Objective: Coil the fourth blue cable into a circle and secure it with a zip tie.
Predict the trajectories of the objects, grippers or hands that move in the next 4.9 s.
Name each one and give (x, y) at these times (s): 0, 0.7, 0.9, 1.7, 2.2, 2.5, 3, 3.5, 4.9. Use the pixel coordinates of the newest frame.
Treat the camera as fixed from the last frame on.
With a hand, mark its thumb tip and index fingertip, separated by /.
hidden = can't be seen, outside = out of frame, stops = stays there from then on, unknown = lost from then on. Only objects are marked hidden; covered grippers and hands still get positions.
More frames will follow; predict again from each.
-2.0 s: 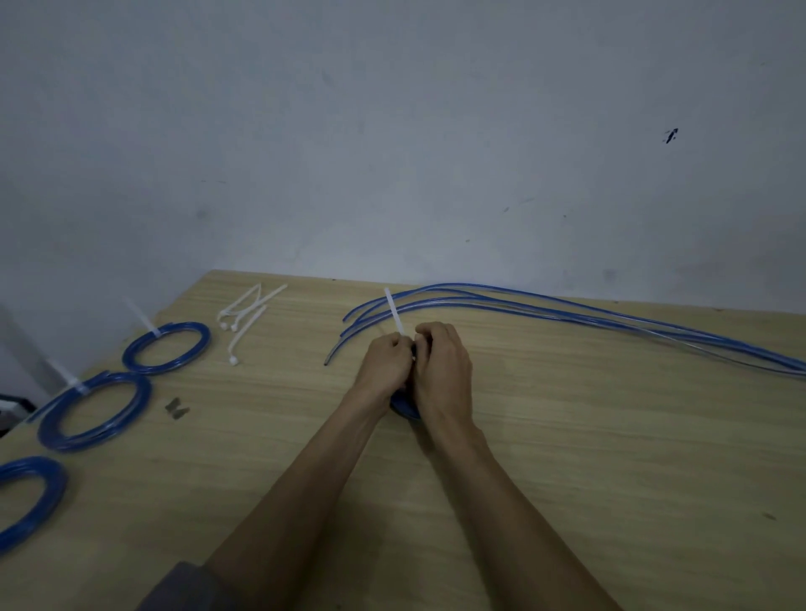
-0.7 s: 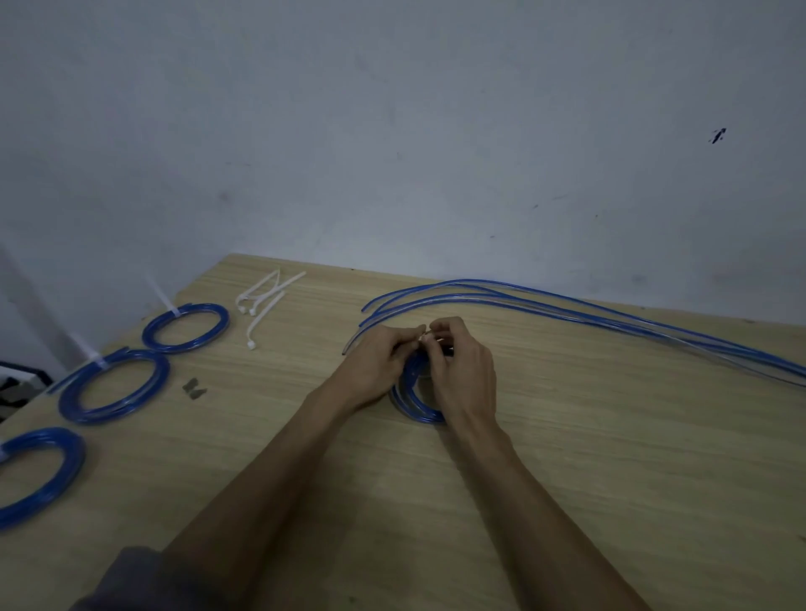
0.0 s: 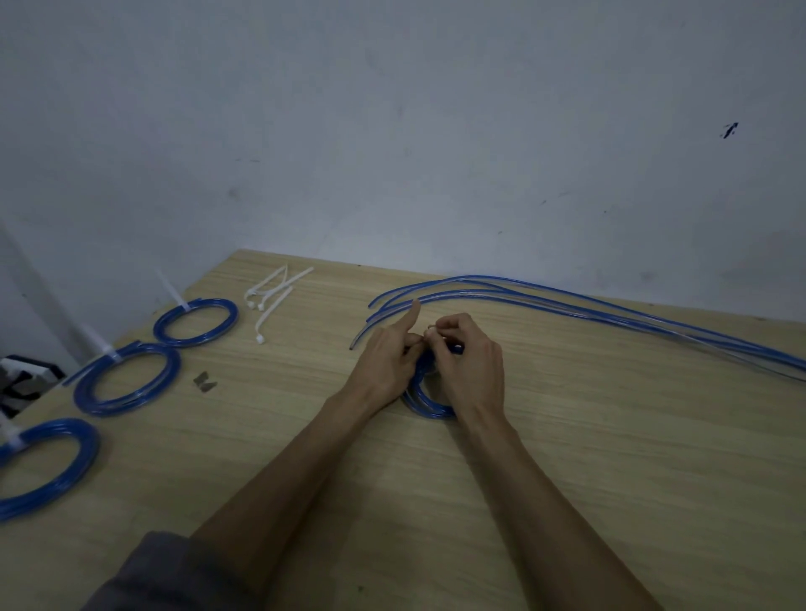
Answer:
blue cable: (431, 382) (431, 383) (432, 384) (446, 387) (459, 387) (460, 386) (438, 378) (446, 371) (427, 371)
white zip tie: (428, 331) (418, 333) (420, 333) (443, 327) (461, 330) (467, 336) (445, 312) (457, 322) (426, 304)
left hand: (419, 341)/(417, 295) (423, 341)/(433, 334) (426, 337)/(437, 334) (442, 338)/(445, 339) (449, 342)/(447, 348) (451, 342)/(450, 349) (434, 336)/(436, 326) (427, 339)/(440, 342) (422, 317)/(429, 341)
right hand: (430, 330)/(435, 328) (425, 335)/(430, 334) (431, 335)/(432, 335) (450, 326)/(443, 333) (475, 295)/(470, 307) (485, 287)/(480, 301) (436, 303)/(445, 309) (435, 321)/(451, 317) (441, 323)/(440, 320)

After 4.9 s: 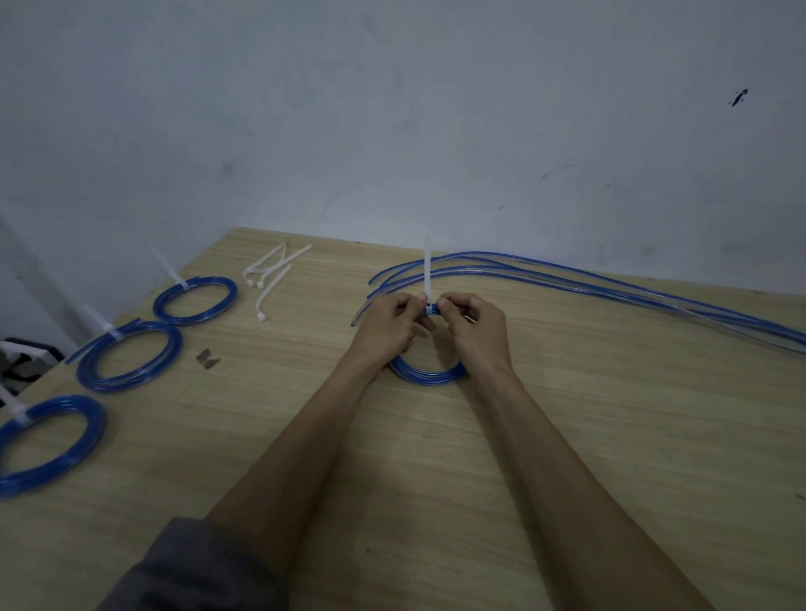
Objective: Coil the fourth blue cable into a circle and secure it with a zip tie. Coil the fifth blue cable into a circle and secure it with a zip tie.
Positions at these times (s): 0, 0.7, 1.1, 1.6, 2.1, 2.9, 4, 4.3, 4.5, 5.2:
blue cable: (428, 346) (428, 358) (425, 362) (382, 351) (238, 362) (210, 365) stops
white zip tie: (428, 280) (409, 283) (407, 283) (363, 276) (204, 295) (207, 314) stops
blue cable: (589, 294) (589, 294) (589, 294) (589, 294) (589, 294) (589, 294) (589, 294) (690, 307) (699, 306) (750, 327)
left hand: (423, 293)/(431, 317) (419, 292)/(423, 308) (416, 288)/(419, 293) (368, 278)/(376, 295) (211, 295)/(216, 304) (323, 316)/(313, 316) (525, 295)/(522, 275) (526, 289)/(518, 287) (527, 285)/(516, 285) (502, 287)/(499, 283)
right hand: (443, 298)/(442, 296) (422, 310)/(417, 306) (417, 312)/(410, 315) (394, 300)/(390, 286) (269, 333)/(261, 321) (401, 338)/(394, 340) (555, 336)/(565, 338) (555, 335)/(565, 334) stops

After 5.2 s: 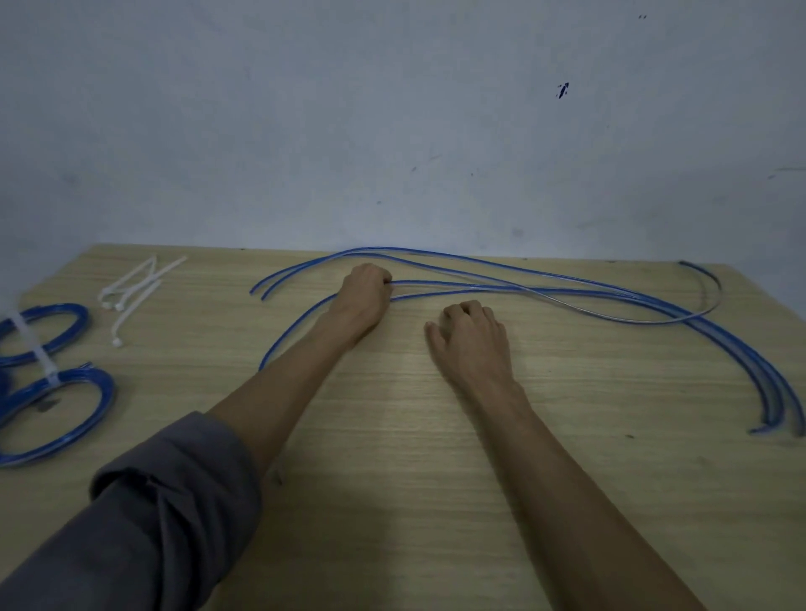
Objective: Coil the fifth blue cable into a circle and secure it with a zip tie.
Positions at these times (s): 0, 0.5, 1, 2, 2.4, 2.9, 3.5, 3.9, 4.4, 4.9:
blue cable: (529, 287) (518, 269) (498, 187) (196, 261) (262, 316) (290, 293) (340, 318) (338, 312) (288, 230) (266, 194)
left hand: (386, 282)/(385, 278) (386, 237)/(383, 241) (343, 119)/(351, 123) (345, 13)/(315, 108) (331, 62)/(338, 121) (324, 109)/(391, 118) (365, 196)/(405, 196) (371, 204)/(401, 237) (275, 108)/(300, 147) (237, 82)/(250, 115)
right hand: (433, 321)/(447, 316) (452, 312)/(449, 302) (367, 272)/(376, 268) (442, 72)/(415, 64) (460, 147)/(446, 176) (397, 217)/(405, 206) (376, 254)/(374, 267) (372, 267)/(362, 280) (321, 305)/(311, 330) (334, 308)/(336, 327)

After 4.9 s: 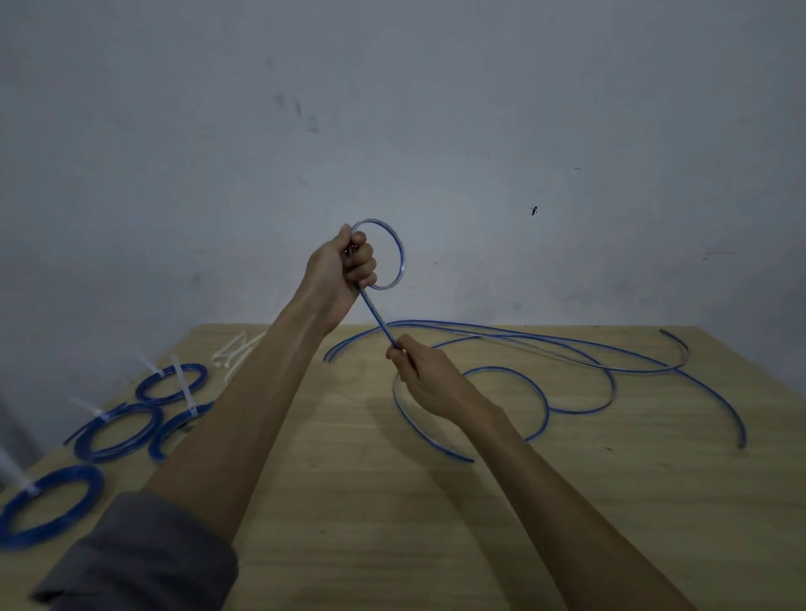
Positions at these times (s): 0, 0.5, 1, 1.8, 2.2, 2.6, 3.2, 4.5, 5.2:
blue cable: (377, 283) (411, 322) (367, 321) (357, 303) (353, 306) (361, 314) (370, 330) (362, 325) (333, 368)
left hand: (348, 231)/(358, 247) (399, 304)/(383, 333) (385, 341)/(372, 367) (349, 275)/(371, 294) (337, 260)/(341, 279) (348, 283)/(329, 301) (393, 346)/(372, 371) (360, 305)/(376, 314) (330, 336)/(336, 359)
right hand: (393, 349)/(392, 364) (420, 333)/(431, 333) (437, 298)/(427, 299) (377, 322)/(366, 337) (371, 343)/(371, 364) (372, 363)/(399, 383) (424, 307)/(411, 311) (379, 337)/(376, 328) (344, 339)/(343, 359)

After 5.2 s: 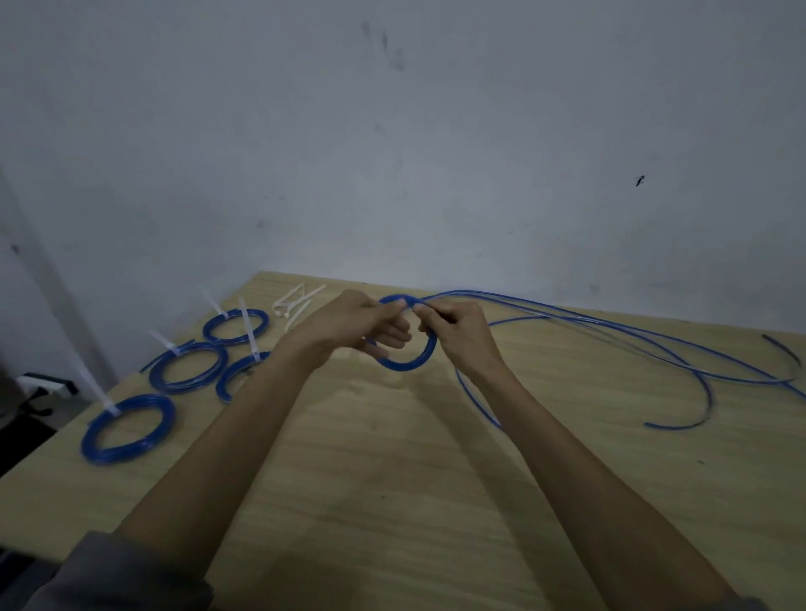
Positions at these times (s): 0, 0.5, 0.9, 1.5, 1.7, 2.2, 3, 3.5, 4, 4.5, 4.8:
blue cable: (403, 333) (343, 316) (309, 302) (257, 307) (254, 308) (341, 325) (421, 358) (437, 378) (412, 380) stops
white zip tie: (296, 316) (296, 316) (296, 316) (296, 316) (297, 310) (373, 292) (411, 317) (421, 324) (402, 319) (412, 350) (416, 348)
left hand: (405, 299)/(407, 324) (341, 273)/(343, 296) (304, 260)/(308, 289) (245, 273)/(238, 296) (241, 273)/(233, 296) (324, 291)/(321, 317) (401, 316)/(410, 342) (427, 346)/(432, 354) (407, 339)/(411, 342) (400, 350)/(410, 344) (399, 350)/(407, 347)
right hand: (417, 304)/(414, 325) (352, 274)/(347, 288) (317, 264)/(309, 274) (281, 332)/(302, 344) (294, 336)/(300, 343) (392, 292)/(390, 295) (437, 346)/(440, 347) (445, 343)/(440, 343) (420, 351)/(418, 350) (422, 349)/(419, 346) (422, 346)/(421, 340)

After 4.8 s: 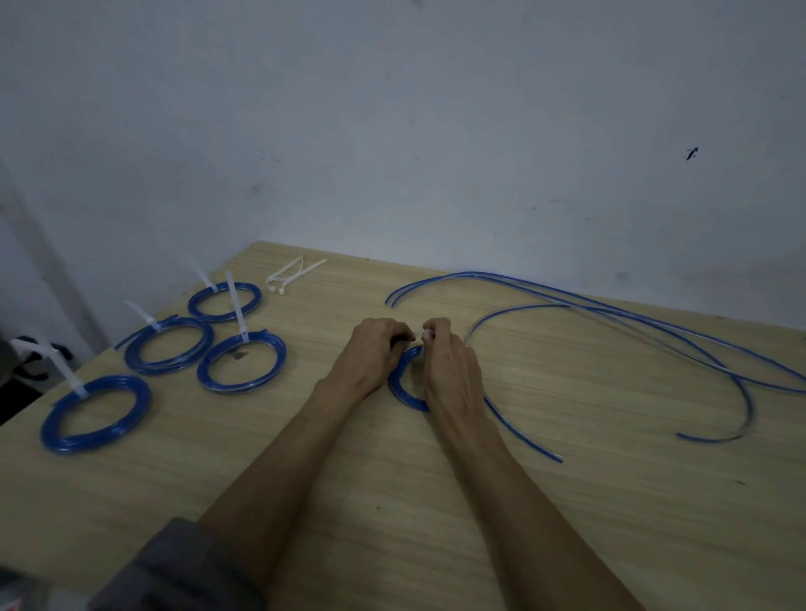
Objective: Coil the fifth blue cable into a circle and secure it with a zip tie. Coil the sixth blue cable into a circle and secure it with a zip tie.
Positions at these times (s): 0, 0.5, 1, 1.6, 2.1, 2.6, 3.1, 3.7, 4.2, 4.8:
blue cable: (417, 378) (417, 379) (414, 384) (414, 384) (413, 382) (414, 385) (406, 386) (193, 413) (161, 442) (161, 442)
white zip tie: (422, 335) (418, 336) (404, 327) (405, 334) (403, 322) (404, 329) (394, 324) (217, 322) (191, 367) (187, 364)
left hand: (403, 337)/(412, 334) (403, 336)/(413, 336) (406, 330)/(412, 324) (410, 326)/(412, 329) (399, 301)/(397, 305) (412, 319)/(412, 321) (395, 312)/(397, 312) (212, 296)/(219, 308) (193, 328)/(182, 319) (350, 346)/(352, 324)
right hand: (429, 334)/(428, 327) (427, 331)/(425, 331) (417, 336)/(414, 339) (412, 337)/(411, 339) (406, 345)/(403, 348) (407, 348)/(407, 350) (394, 346)/(398, 360) (248, 383)/(245, 364) (238, 381)/(237, 375) (431, 367)/(434, 351)

